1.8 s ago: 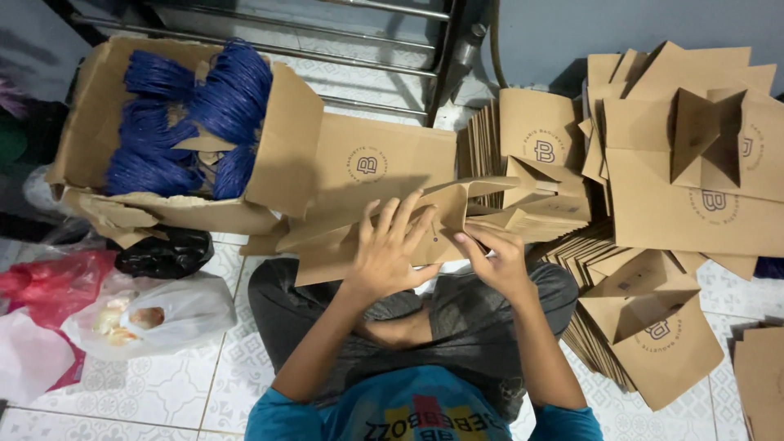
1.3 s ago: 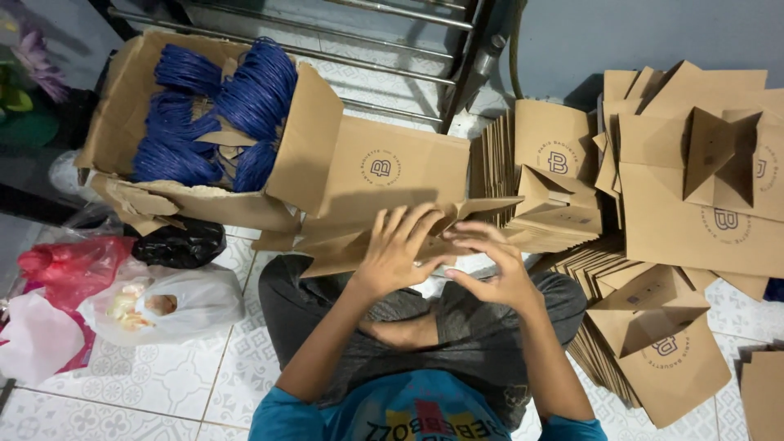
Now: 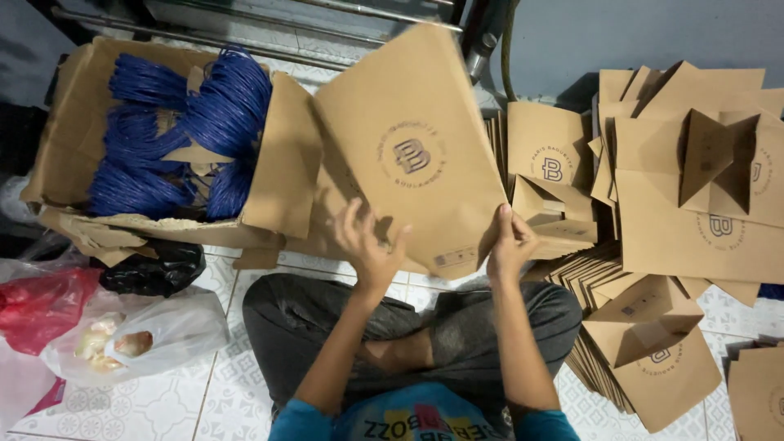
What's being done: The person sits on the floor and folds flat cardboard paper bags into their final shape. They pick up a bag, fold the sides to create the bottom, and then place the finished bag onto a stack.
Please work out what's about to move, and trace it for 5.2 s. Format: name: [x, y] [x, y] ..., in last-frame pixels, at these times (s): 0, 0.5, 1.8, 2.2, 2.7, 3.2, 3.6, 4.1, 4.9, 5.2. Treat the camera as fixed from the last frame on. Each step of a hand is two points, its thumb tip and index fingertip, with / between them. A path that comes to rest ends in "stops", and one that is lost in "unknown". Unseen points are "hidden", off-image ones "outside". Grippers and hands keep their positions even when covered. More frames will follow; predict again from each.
brown paper bag with logo: [414, 159] [394, 204] [396, 201] [396, 203] [396, 203] [394, 202] [394, 201] [396, 201] [395, 206] [398, 208]
left hand: [407, 226]/[376, 210] [369, 240]/[352, 224] [369, 241]/[377, 223] [375, 279]/[375, 239] [362, 216]/[352, 196] [381, 226]/[379, 218] [394, 229]/[379, 213] [371, 218]/[373, 203] [375, 244]/[381, 236] [384, 236]/[375, 215]
right hand: [506, 207]/[494, 221] [443, 241]/[456, 222] [413, 273]/[409, 229] [432, 258]/[416, 232] [431, 214]/[436, 196] [405, 234]/[407, 202] [395, 227]/[398, 199] [415, 214]/[413, 204] [414, 229]/[404, 215] [422, 221]/[423, 213]

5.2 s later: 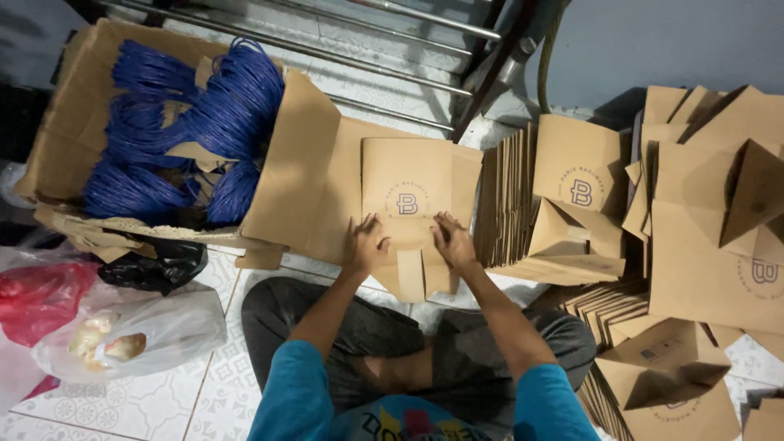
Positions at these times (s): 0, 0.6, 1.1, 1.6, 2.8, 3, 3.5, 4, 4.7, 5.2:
brown paper bag with logo: [407, 211] [407, 212] [405, 206] [403, 204] [410, 205] [416, 205] [706, 258] [562, 201] [562, 201] [569, 206]
left hand: [390, 239]/[382, 217] [390, 304]/[392, 250] [389, 259]/[393, 240] [395, 261]/[393, 245] [390, 257]/[395, 245] [391, 233]/[380, 222] [542, 247]/[569, 208] [507, 249]/[516, 228] [525, 266]/[528, 227] [523, 255]/[523, 225]
right hand: [431, 227]/[433, 217] [422, 301]/[422, 256] [429, 266]/[431, 236] [393, 264]/[432, 220] [425, 247]/[450, 229] [438, 252]/[456, 233] [700, 333]/outside [581, 239]/[616, 214] [573, 233]/[582, 230] [556, 255]/[565, 235]

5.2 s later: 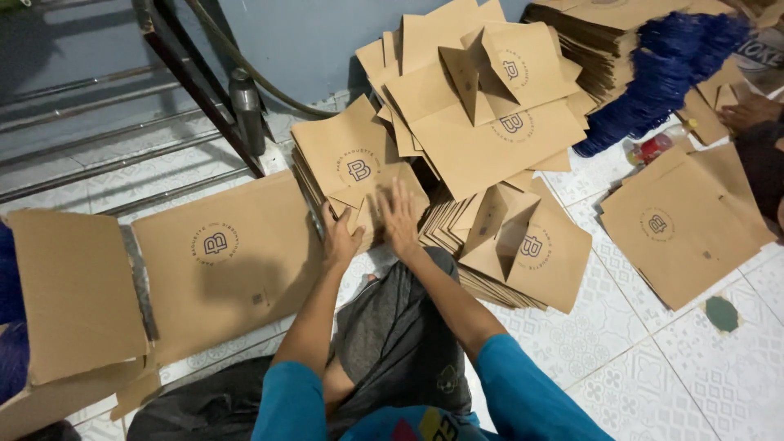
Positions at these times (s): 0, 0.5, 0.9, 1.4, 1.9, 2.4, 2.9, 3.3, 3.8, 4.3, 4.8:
brown paper bag with logo: [228, 262] [228, 262] [228, 262] [228, 262] [228, 262] [228, 262] [251, 260] [257, 261] [252, 234] [272, 208] [281, 212]
left hand: [364, 229]/[349, 207] [348, 316]/[348, 306] [345, 335]/[342, 328] [279, 328]/[262, 315] [200, 301]/[163, 311] [205, 298]/[172, 306] [196, 305]/[176, 311] [188, 314]/[190, 316] [195, 307]/[171, 304] [217, 297]/[192, 290] [191, 324]/[164, 317]
right hand: [381, 212]/[377, 194] [348, 318]/[364, 304] [342, 330]/[336, 317] [283, 349]/[268, 320] [316, 272]/[319, 247] [295, 267]/[312, 236] [306, 259]/[317, 233] [307, 244]/[310, 243] [321, 218]/[315, 214] [355, 221]/[358, 213] [391, 230]/[401, 211]

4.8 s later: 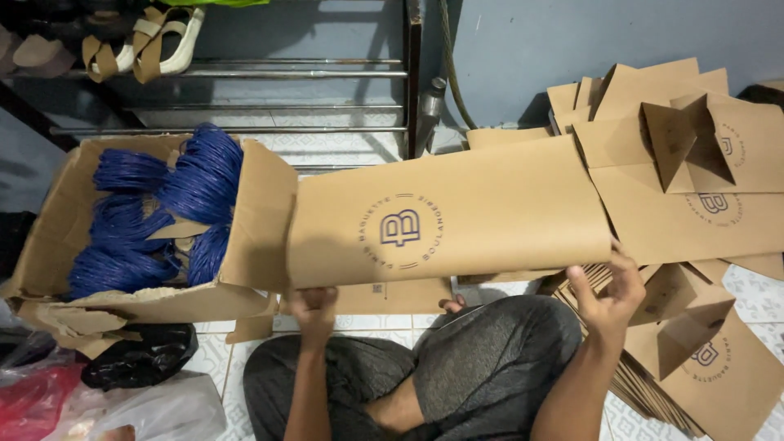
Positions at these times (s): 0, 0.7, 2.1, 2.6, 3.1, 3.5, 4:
brown paper bag with logo: [447, 214] [398, 207] [385, 239] [381, 251] stops
left hand: [331, 287]/[310, 272] [330, 264]/[311, 262] [374, 290]/[381, 278] [374, 306]/[379, 293] [371, 294]/[374, 290] [319, 294]/[326, 288] [296, 282]/[297, 280]
right hand: [575, 267]/[595, 251] [476, 235]/[487, 237] [392, 290]/[385, 276] [388, 302]/[388, 295] [401, 300]/[403, 294] [461, 290]/[458, 292] [458, 288]/[477, 287]

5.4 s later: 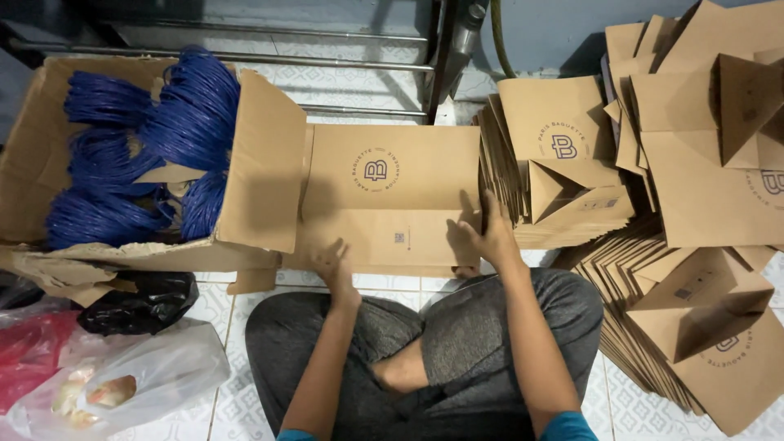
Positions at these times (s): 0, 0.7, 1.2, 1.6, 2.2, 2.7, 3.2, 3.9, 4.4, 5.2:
brown paper bag with logo: [390, 200] [386, 201] [386, 201] [388, 205] [388, 203] [394, 227] [446, 200] [375, 213] [377, 210] [385, 208]
left hand: [338, 238]/[309, 247] [337, 243]/[322, 252] [318, 230]/[328, 246] [303, 203]/[284, 230] [259, 252]/[251, 262] [282, 252]/[293, 247] [310, 218]/[380, 203] [317, 241]/[299, 228] [333, 231]/[315, 215] [402, 248]/[382, 208]
right hand: [459, 226]/[488, 188] [434, 216]/[439, 195] [429, 249]/[430, 232] [455, 238]/[455, 223] [477, 212]/[473, 194] [439, 229]/[442, 205] [422, 324]/[400, 318] [374, 299]/[369, 262] [415, 213]/[451, 201] [415, 222]/[431, 209]

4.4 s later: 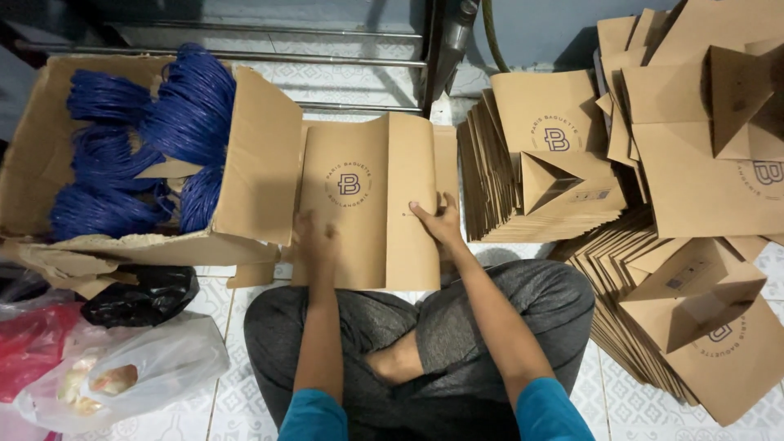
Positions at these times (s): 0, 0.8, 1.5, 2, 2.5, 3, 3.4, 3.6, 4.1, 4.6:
brown paper bag with logo: [371, 202] [379, 199] [385, 199] [384, 200] [399, 207] [393, 219] [393, 225] [397, 225] [385, 222] [391, 216]
left hand: [328, 224]/[311, 208] [396, 238]/[376, 199] [457, 278]/[435, 227] [418, 273]/[425, 221] [373, 262]/[394, 241] [388, 241]/[398, 242] [402, 246]/[408, 249] [411, 245]/[421, 244] [401, 230]/[405, 238] [374, 230]/[371, 235]
right hand: [409, 204]/[445, 193] [407, 212]/[423, 200] [426, 197]/[427, 200] [426, 205]/[427, 202] [435, 217]/[427, 207] [411, 240]/[414, 231] [417, 248]/[415, 244] [423, 247]/[420, 246] [480, 236]/[479, 235] [506, 227]/[506, 223]

